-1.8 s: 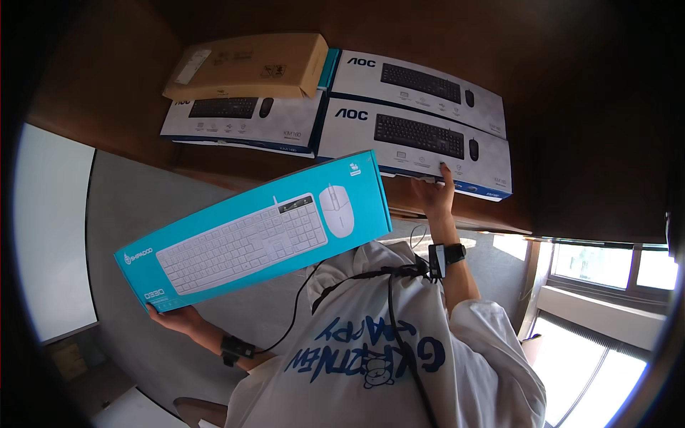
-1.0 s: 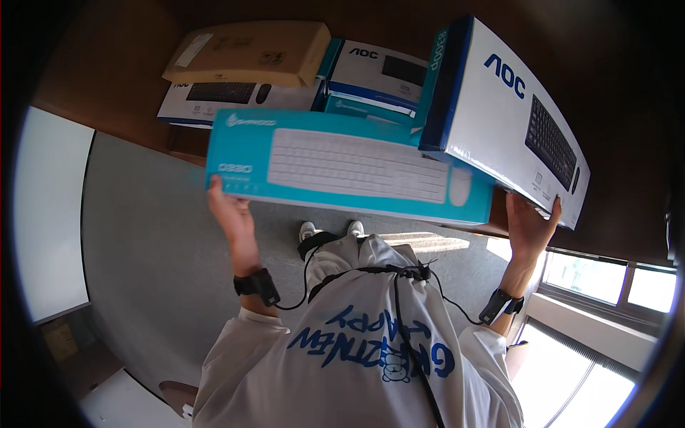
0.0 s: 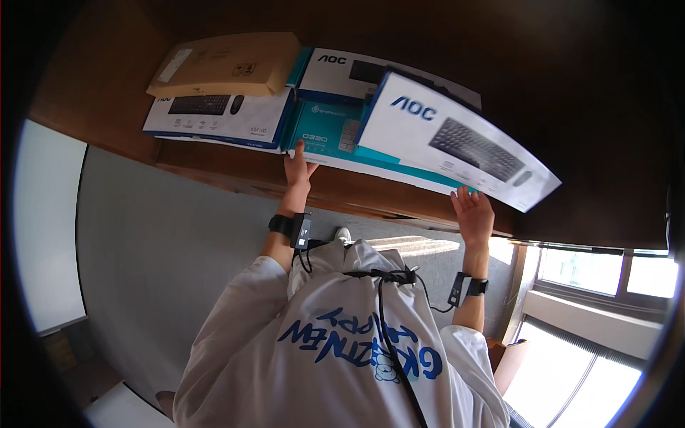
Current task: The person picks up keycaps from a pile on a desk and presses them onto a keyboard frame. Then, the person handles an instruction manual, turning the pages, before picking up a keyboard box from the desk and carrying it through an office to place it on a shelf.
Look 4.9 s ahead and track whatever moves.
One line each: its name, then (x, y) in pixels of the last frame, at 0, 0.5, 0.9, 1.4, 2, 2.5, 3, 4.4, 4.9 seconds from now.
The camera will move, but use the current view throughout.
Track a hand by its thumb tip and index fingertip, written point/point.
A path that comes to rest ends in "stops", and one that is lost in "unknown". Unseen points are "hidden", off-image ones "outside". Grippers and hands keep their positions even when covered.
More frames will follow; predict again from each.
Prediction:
teal keyboard box with white keyboard picture: (359, 144) (341, 137) (344, 135) (339, 135) (390, 166) stops
white and navy AOC keyboard box: (462, 147) (444, 170) (443, 188) (439, 187) (453, 223) (466, 247) (469, 239) (471, 240) (484, 219)
white and teal Wired Desktop keyboard box: (367, 110) (449, 124) (450, 135) (450, 135) (448, 144) (436, 140) (383, 142) (383, 152) (392, 152)
left hand: (301, 140)/(302, 144) (311, 149)/(316, 151) (313, 149)/(320, 153) (322, 149)/(323, 157) (377, 123)/(351, 106) (350, 117)/(343, 101) (261, 138)/(264, 129) (261, 146)/(269, 145) (249, 193)/(252, 178)
right hand: (484, 193)/(475, 190) (471, 197)/(463, 200) (465, 202)/(456, 205) (463, 207)/(456, 208) (474, 243)/(474, 232) (485, 271)/(485, 258) (487, 264)/(486, 251) (486, 269)/(484, 257) (499, 249)/(495, 242)

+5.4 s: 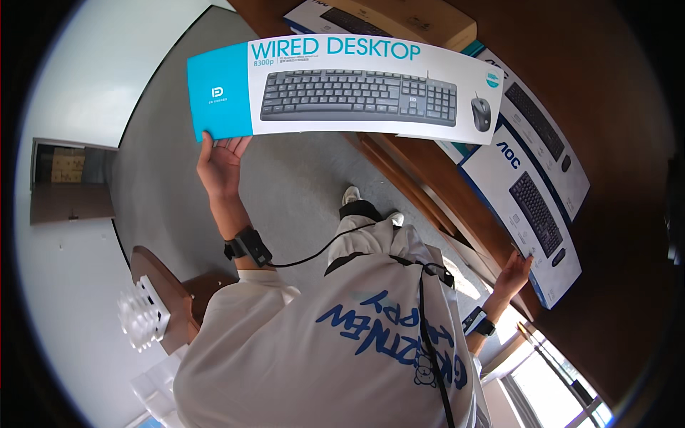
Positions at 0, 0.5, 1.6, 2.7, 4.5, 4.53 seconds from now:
white and navy AOC keyboard box: (528, 212) (532, 185) (533, 167) (519, 163) (546, 235) (546, 235)
white and teal Wired Desktop keyboard box: (348, 91) (345, 80) (343, 71) (319, 74) (324, 95) (325, 96)
left hand: (204, 132)/(219, 116) (205, 125)/(221, 110) (198, 119)/(216, 105) (182, 129)/(200, 113) (155, 140)/(177, 118) (155, 140)/(177, 119)
right hand: (531, 259)/(529, 248) (537, 228)/(531, 226) (524, 184)/(506, 193) (541, 240)/(569, 246) (510, 234)/(559, 211) (503, 229)/(558, 206)

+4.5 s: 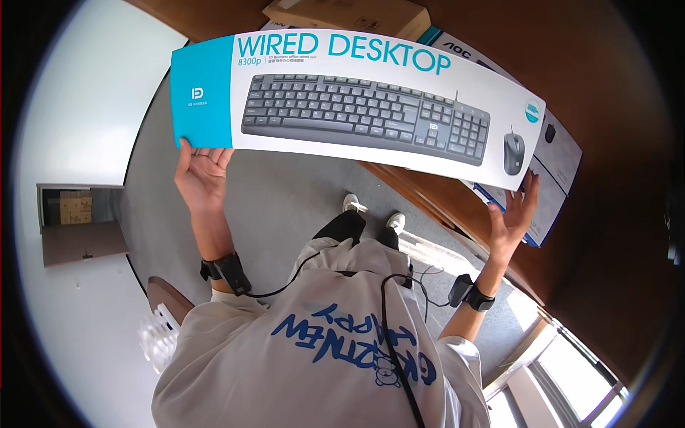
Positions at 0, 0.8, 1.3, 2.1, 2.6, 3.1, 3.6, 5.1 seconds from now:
white and teal Wired Desktop keyboard box: (361, 102) (364, 132) (357, 154) (338, 149) (344, 162) (318, 185) (288, 190) (262, 393)
left hand: (182, 139)/(201, 122) (208, 202)/(217, 185) (223, 285)/(225, 262) (147, 288)/(154, 268) (157, 285)/(165, 263) (161, 298)/(163, 276) (145, 309)/(142, 292) (142, 405)/(116, 408)
right hand: (495, 201)/(534, 178) (494, 165)/(523, 131) (488, 139)/(498, 93) (500, 160)/(511, 112) (520, 176)/(537, 121) (511, 187)/(538, 135) (505, 172)/(531, 123) outside

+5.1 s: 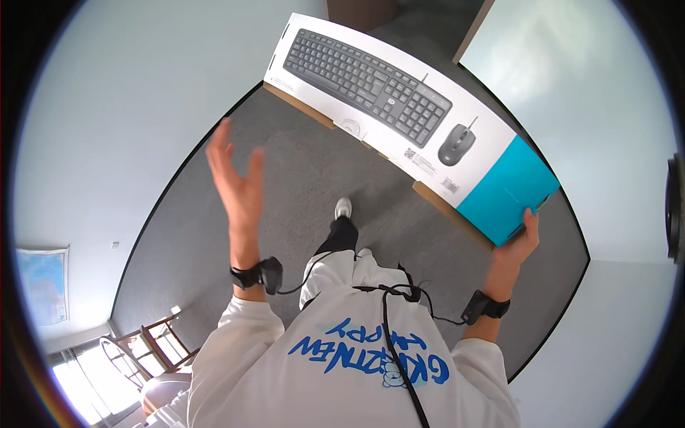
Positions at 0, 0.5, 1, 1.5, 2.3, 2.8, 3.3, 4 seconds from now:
white and teal Wired Desktop keyboard box: (412, 120) (398, 106) (393, 99) (399, 102) (401, 105) (391, 92) (410, 94) (408, 111)
left hand: (275, 158)/(257, 131) (252, 73)/(270, 70) (266, 68)/(279, 69) (265, 72)/(279, 70) (271, 77)/(281, 76) (275, 59)/(282, 59) (311, 46)/(319, 50) (288, 79)/(291, 80)
right hand: (528, 208)/(524, 188) (533, 178)/(525, 168) (533, 162)/(526, 158) (533, 156)/(528, 152) (538, 156)/(531, 162) (541, 161)/(534, 166) (542, 186)/(540, 192) (533, 165)/(520, 171)

